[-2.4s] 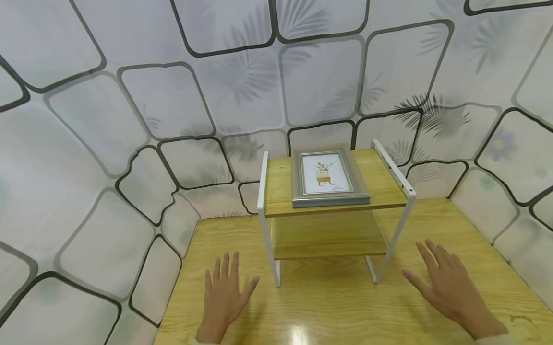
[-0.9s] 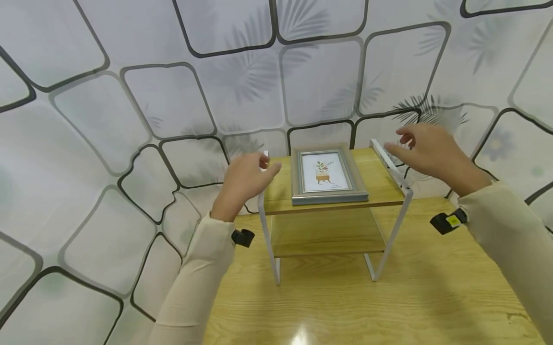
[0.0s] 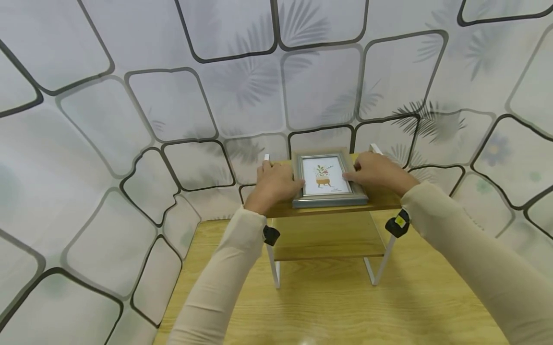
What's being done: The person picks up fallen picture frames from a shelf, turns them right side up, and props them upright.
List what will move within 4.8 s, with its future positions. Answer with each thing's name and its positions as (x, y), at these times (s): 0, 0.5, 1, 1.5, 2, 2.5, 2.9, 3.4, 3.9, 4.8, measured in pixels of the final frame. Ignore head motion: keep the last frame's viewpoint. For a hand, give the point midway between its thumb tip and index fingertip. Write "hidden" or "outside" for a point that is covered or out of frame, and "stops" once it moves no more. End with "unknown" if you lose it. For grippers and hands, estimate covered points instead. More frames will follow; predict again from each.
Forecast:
silver picture frame with flower print: (325, 177) (326, 174) (326, 164) (327, 152) (327, 145) stops
left hand: (296, 186) (297, 183) (295, 175) (299, 163) (298, 156) (297, 159) (299, 161) (299, 163) (299, 163) (302, 169)
right hand: (352, 178) (353, 175) (348, 165) (354, 152) (356, 146) (359, 145) (360, 146) (381, 91) (304, 100) (299, 111)

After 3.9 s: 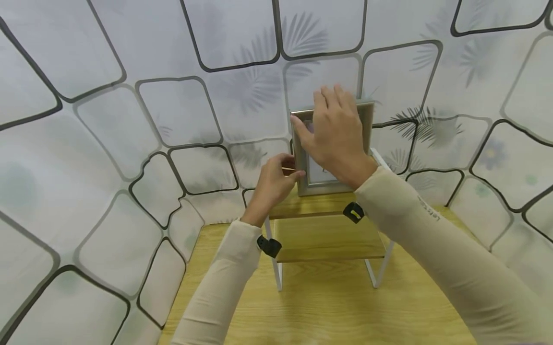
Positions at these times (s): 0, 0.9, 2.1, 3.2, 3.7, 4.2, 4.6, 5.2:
silver picture frame with flower print: (332, 149) (331, 149) (334, 149) (338, 151) (341, 152) (343, 152) (343, 151) (338, 153)
left hand: (301, 166) (303, 171) (323, 178) (333, 177) (330, 182) (338, 185) (335, 184) (320, 182)
right hand: (306, 106) (301, 117) (315, 115) (328, 115) stops

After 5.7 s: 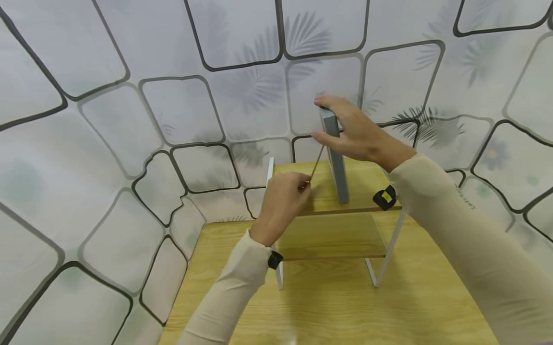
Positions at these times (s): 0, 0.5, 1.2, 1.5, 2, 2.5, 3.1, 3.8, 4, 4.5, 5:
silver picture frame with flower print: (334, 154) (329, 155) (325, 157) (324, 157) (324, 157) (324, 154) (323, 154) (322, 155) (322, 155) (324, 153) (326, 152)
left hand: (310, 181) (302, 182) (299, 187) (299, 187) (299, 183) (319, 170) (330, 168) (328, 169) (326, 169) (320, 171) (315, 170)

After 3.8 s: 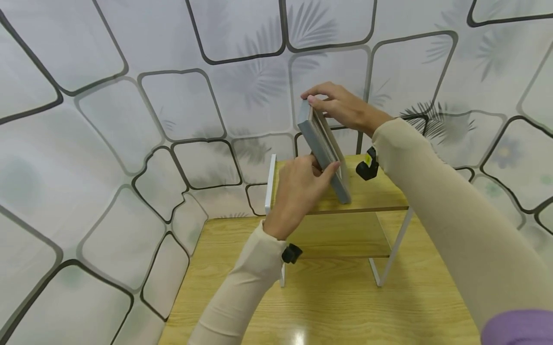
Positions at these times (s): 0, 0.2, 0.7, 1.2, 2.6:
left hand: (332, 168) (329, 168) (323, 170) (318, 169) (306, 157)
right hand: (305, 99) (308, 98) (317, 99) (322, 99) (349, 98)

